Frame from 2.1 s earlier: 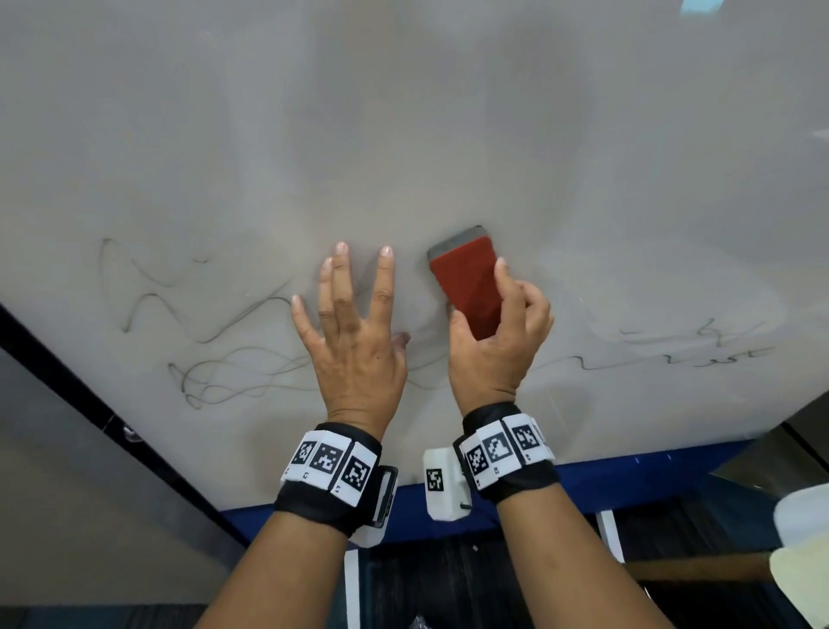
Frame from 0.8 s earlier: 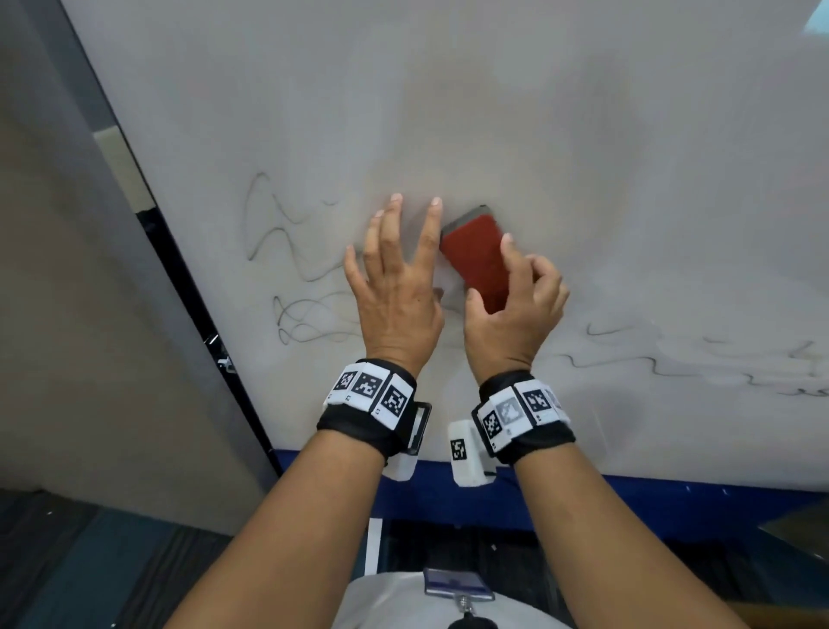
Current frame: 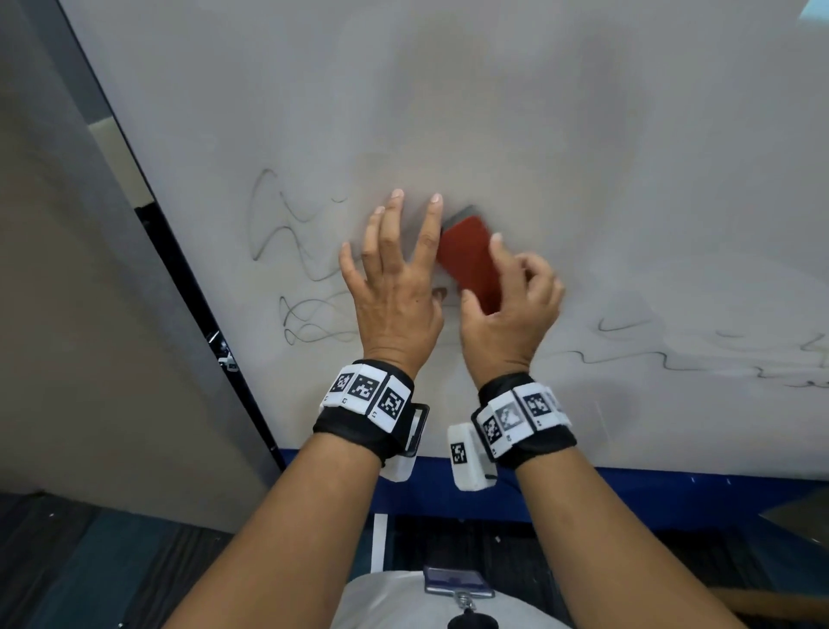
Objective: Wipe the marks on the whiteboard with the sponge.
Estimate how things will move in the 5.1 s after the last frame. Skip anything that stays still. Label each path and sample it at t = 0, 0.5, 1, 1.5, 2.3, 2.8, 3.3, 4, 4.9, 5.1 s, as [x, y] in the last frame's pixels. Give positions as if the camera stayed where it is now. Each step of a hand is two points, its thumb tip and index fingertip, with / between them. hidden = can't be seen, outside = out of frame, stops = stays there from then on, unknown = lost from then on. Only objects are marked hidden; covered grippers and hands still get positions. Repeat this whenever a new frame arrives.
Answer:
red and grey sponge eraser: [474, 258] [445, 272] [433, 242] [418, 251] [405, 275] [372, 272] [374, 234] [339, 265] [308, 218] [291, 215]
left hand: [428, 292]/[429, 203] [406, 294]/[391, 199] [385, 293]/[361, 200] [377, 292]/[355, 199] [367, 293]/[350, 196] [325, 289]/[300, 189] [321, 289]/[275, 192] [312, 291]/[252, 195] [305, 288]/[224, 201] [299, 282]/[217, 198]
right hand: [465, 294]/[494, 240] [450, 300]/[465, 248] [436, 279]/[457, 225] [426, 285]/[436, 229] [410, 303]/[418, 253] [384, 298]/[385, 248] [382, 269]/[391, 214] [348, 292]/[346, 238] [326, 252]/[320, 188] [306, 250]/[303, 187]

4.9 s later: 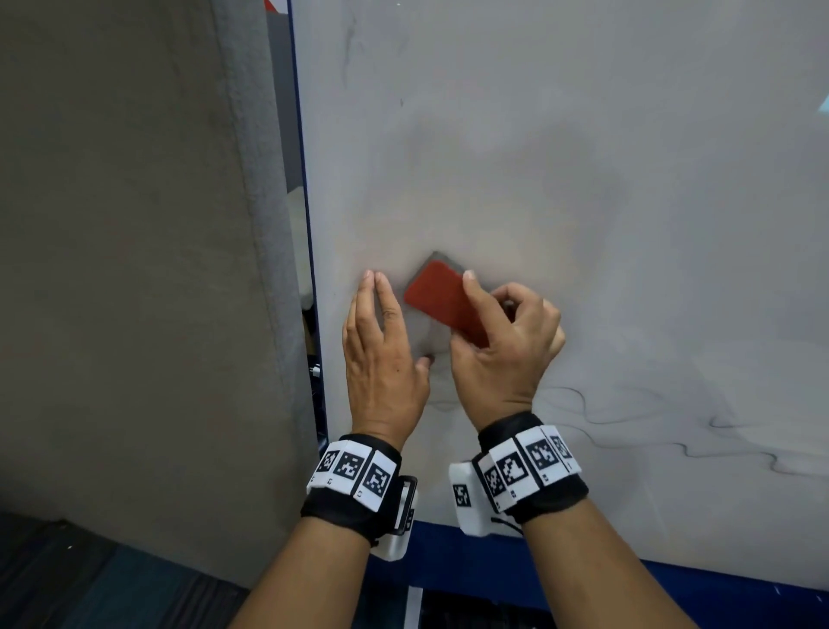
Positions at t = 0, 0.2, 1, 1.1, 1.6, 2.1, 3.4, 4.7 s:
red and grey sponge eraser: [451, 300] [436, 296] [422, 306] [407, 303] [397, 299] [413, 334] [438, 316] [455, 332]
left hand: [424, 359]/[375, 278] [420, 354]/[371, 276] [435, 329]/[381, 272] [416, 328]/[369, 273] [405, 330]/[370, 273] [413, 359]/[405, 301] [437, 345]/[438, 289] [450, 354]/[455, 303]
right hand: [461, 331]/[471, 275] [441, 327]/[455, 273] [478, 339]/[461, 303] [525, 319]/[515, 287] [522, 294]/[550, 244] [522, 294]/[545, 248] [520, 305]/[556, 250] [522, 312]/[542, 262]

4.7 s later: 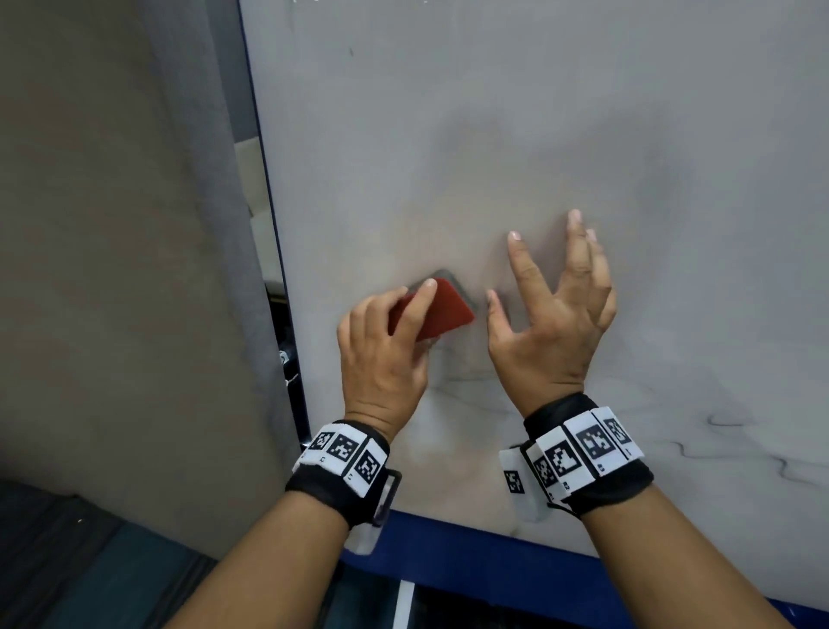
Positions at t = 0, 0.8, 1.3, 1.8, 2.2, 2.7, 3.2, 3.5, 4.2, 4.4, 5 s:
red and grey sponge eraser: [426, 313] [396, 326] [402, 343] [384, 358] [386, 373] [384, 370] [365, 371] [398, 371] [447, 365] [462, 392] [462, 379]
left hand: [423, 336]/[423, 280] [393, 353]/[387, 303] [391, 362]/[406, 320] [374, 380]/[386, 335] [375, 388]/[390, 351] [389, 393]/[372, 348] [377, 391]/[335, 354] [406, 394]/[375, 353] [443, 392]/[439, 346] [447, 411]/[462, 370] [460, 404]/[451, 358]
right hand: [496, 291]/[517, 236] [484, 311]/[498, 258] [474, 322]/[488, 269] [479, 329]/[483, 275] [477, 342]/[475, 289] [461, 371]/[447, 316] [473, 387]/[457, 318] [477, 389]/[460, 319] [521, 398]/[504, 329] [523, 415]/[519, 335] [582, 417]/[560, 334]

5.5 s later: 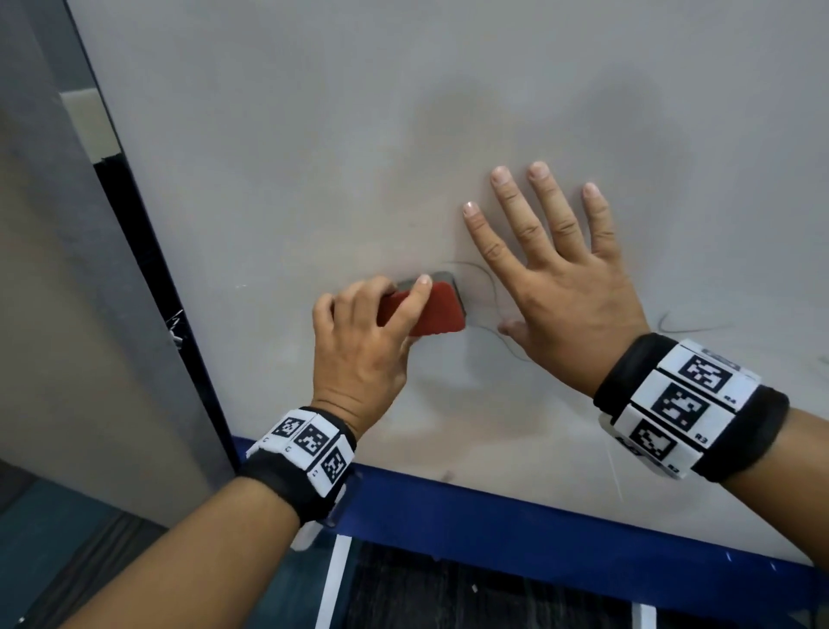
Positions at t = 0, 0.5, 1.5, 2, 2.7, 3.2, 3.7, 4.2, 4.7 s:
red and grey sponge eraser: [418, 307] [424, 266] [408, 249] [380, 279] [337, 260] [479, 306] [509, 291] [554, 291] [575, 353]
left hand: [404, 334]/[418, 276] [412, 301]/[411, 230] [406, 289]/[370, 217] [387, 307]/[350, 248] [361, 287]/[298, 235] [467, 341]/[476, 275] [508, 326]/[481, 263] [537, 330]/[540, 258] [548, 378]/[584, 323]
right hand: [517, 319]/[484, 201] [530, 331]/[508, 209] [579, 323]/[540, 226] [589, 315]/[538, 227] [519, 319]/[458, 239] [605, 351]/[572, 253] [638, 351]/[644, 246] [659, 348]/[670, 242] [694, 364]/[704, 267]

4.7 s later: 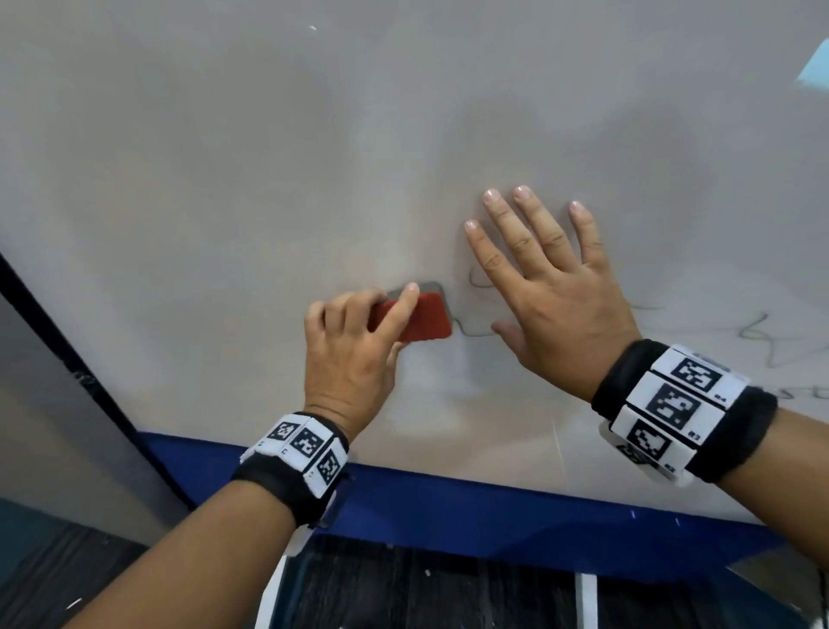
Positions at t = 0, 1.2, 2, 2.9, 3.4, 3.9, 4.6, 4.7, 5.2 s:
red and grey sponge eraser: [408, 315] [427, 339] [477, 303] [565, 289] [564, 313] [583, 330] [592, 345] [596, 348] [674, 314]
left hand: [394, 343]/[403, 283] [351, 332]/[380, 235] [344, 312]/[409, 239] [424, 294]/[514, 226] [452, 282]/[531, 226] [489, 280]/[560, 227] [546, 290]/[605, 239] [547, 291]/[611, 238] [599, 300]/[659, 247]
right hand: [512, 316]/[485, 218] [477, 328]/[456, 305] [528, 311]/[513, 271] [607, 312]/[613, 260] [597, 342]/[605, 293] [614, 361]/[625, 309] [632, 372]/[625, 324] [645, 369]/[636, 320] [694, 361]/[725, 306]

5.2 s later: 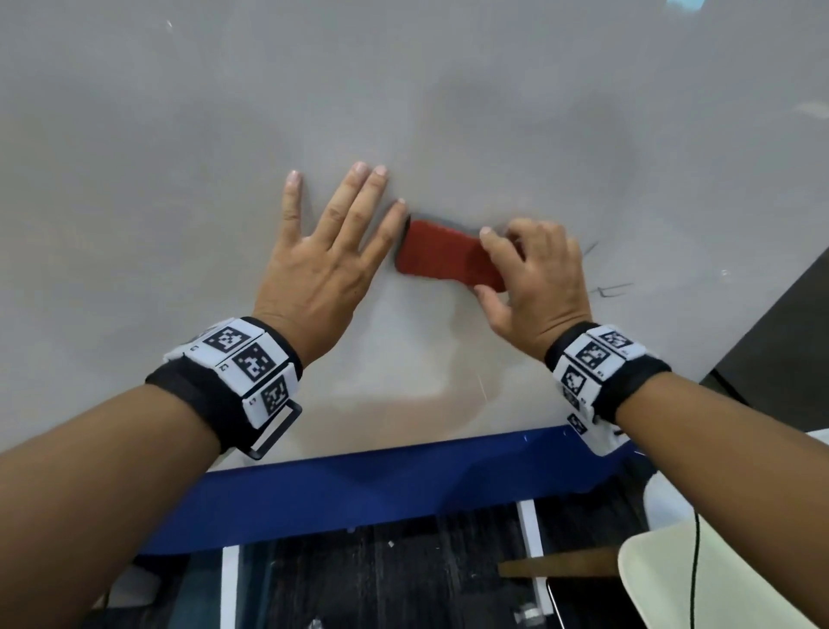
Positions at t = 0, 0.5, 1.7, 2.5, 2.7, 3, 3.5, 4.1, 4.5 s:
red and grey sponge eraser: [453, 253] [476, 250] [534, 251] [566, 260] [548, 306] [561, 284] [569, 312] [632, 271] [675, 256]
left hand: [338, 258]/[394, 196] [353, 253]/[416, 197] [429, 254]/[479, 200] [494, 248]/[533, 203] [499, 248]/[553, 199] [508, 248]/[556, 201] [526, 263]/[577, 212] [538, 264]/[584, 214] [538, 266]/[586, 215]
right hand: [482, 291]/[487, 236] [506, 288]/[517, 230] [563, 283]/[569, 230] [593, 290]/[603, 237] [587, 318]/[576, 278] [589, 312]/[594, 269] [600, 327]/[595, 286] [649, 304]/[674, 254] [680, 297]/[718, 249]

